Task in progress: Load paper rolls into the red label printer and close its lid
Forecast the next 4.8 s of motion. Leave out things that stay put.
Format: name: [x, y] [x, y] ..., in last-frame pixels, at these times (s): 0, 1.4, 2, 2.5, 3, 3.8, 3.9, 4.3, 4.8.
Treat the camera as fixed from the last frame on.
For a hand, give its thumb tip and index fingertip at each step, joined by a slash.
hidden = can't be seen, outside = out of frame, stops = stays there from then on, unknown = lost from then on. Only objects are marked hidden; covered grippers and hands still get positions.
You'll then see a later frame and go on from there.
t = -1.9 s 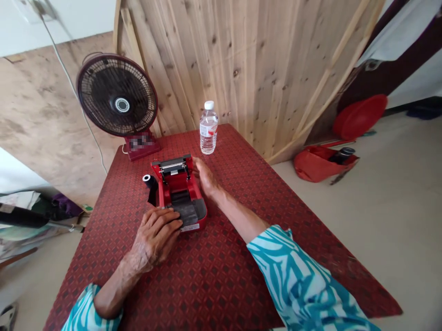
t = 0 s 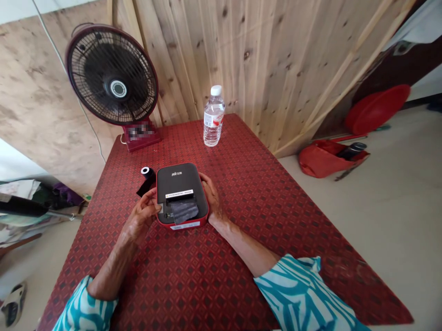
black paper roll with white core: hidden [177, 184] [179, 183] [116, 181] [129, 188] stops
black paper roll with white core: [148, 174] [148, 174] [148, 174] [148, 174] [148, 174] [140, 177] [167, 183] [182, 184] [180, 188]
left hand: [161, 205]/[160, 189] [175, 180]/[180, 180] [180, 190]/[187, 180] [122, 184]/[114, 171] [133, 185]/[130, 179] [141, 182]/[140, 172] [165, 191]/[164, 179] [180, 190]/[183, 182] [181, 191]/[180, 188]

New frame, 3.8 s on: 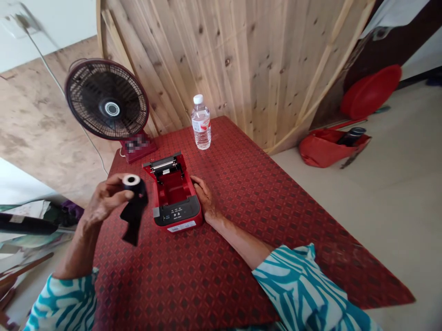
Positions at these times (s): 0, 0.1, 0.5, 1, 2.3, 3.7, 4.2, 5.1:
black paper roll with white core: [135, 185] [160, 188] [176, 188] [175, 192] [141, 190] stops
left hand: [137, 190]/[136, 181] [159, 195]/[159, 185] [176, 194]/[179, 187] [177, 195]/[177, 193] [175, 225]/[179, 219] [154, 211]/[158, 203] [156, 209]/[155, 196] [156, 210]/[155, 193]
right hand: [195, 184]/[188, 177] [195, 184]/[188, 177] [195, 184]/[187, 177] [194, 184]/[187, 177] [192, 167]/[187, 162] [192, 184]/[188, 173] stops

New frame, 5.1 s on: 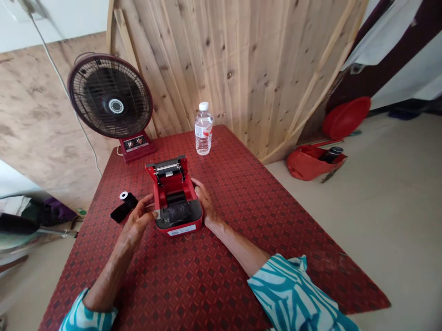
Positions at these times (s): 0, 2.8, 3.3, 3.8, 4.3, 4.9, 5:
black paper roll with white core: [127, 199] [127, 199] [127, 199] [127, 199] [128, 203] [169, 198] [173, 198]

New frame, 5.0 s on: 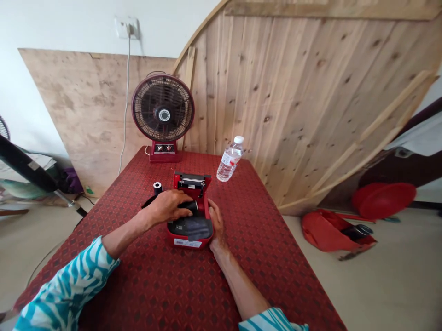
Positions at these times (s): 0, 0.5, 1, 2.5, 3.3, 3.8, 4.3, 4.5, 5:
left hand: [190, 212]/[193, 202] [188, 212]/[191, 208] [186, 224]/[188, 216] [180, 240]/[188, 239] [170, 220]/[176, 213] [171, 217]/[171, 203] stops
right hand: [211, 207]/[206, 200] [210, 207]/[206, 200] [211, 207]/[206, 200] [218, 193]/[207, 195] [211, 214]/[208, 204] stops

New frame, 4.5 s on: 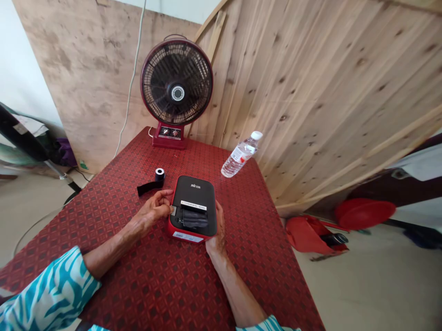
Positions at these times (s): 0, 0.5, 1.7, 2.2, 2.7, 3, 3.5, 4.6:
black paper roll with white core: [194, 206] [194, 206] [194, 206] [192, 203] [140, 160] [142, 177] hidden [142, 177]
black paper roll with white core: [160, 176] [160, 176] [160, 176] [160, 176] [160, 176] [160, 176] [160, 177] [191, 199]
left hand: [174, 208]/[173, 193] [174, 208]/[173, 194] [193, 200]/[197, 200] [191, 207]/[199, 204] [144, 165]/[143, 157] [140, 178]/[141, 173] [156, 177]/[161, 172] [193, 202]/[193, 198]

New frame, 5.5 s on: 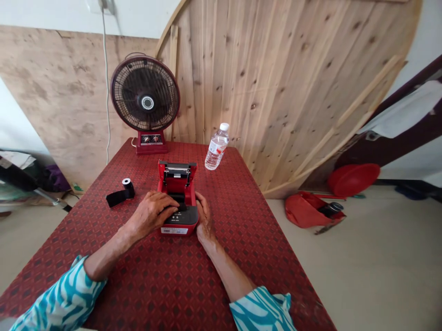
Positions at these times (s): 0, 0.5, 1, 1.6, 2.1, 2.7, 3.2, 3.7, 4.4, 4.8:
black paper roll with white core: [177, 199] [177, 199] [177, 199] [177, 199] [177, 199] [177, 199] [177, 199] [177, 199] [173, 189] [145, 175]
left hand: [176, 207]/[179, 209] [178, 223]/[181, 225] [174, 228]/[180, 224] [156, 209]/[163, 203] [152, 206]/[160, 201] [156, 205]/[157, 191] [156, 205]/[157, 190] [167, 194]/[173, 191] [171, 192]/[180, 179] [143, 176]/[141, 171]

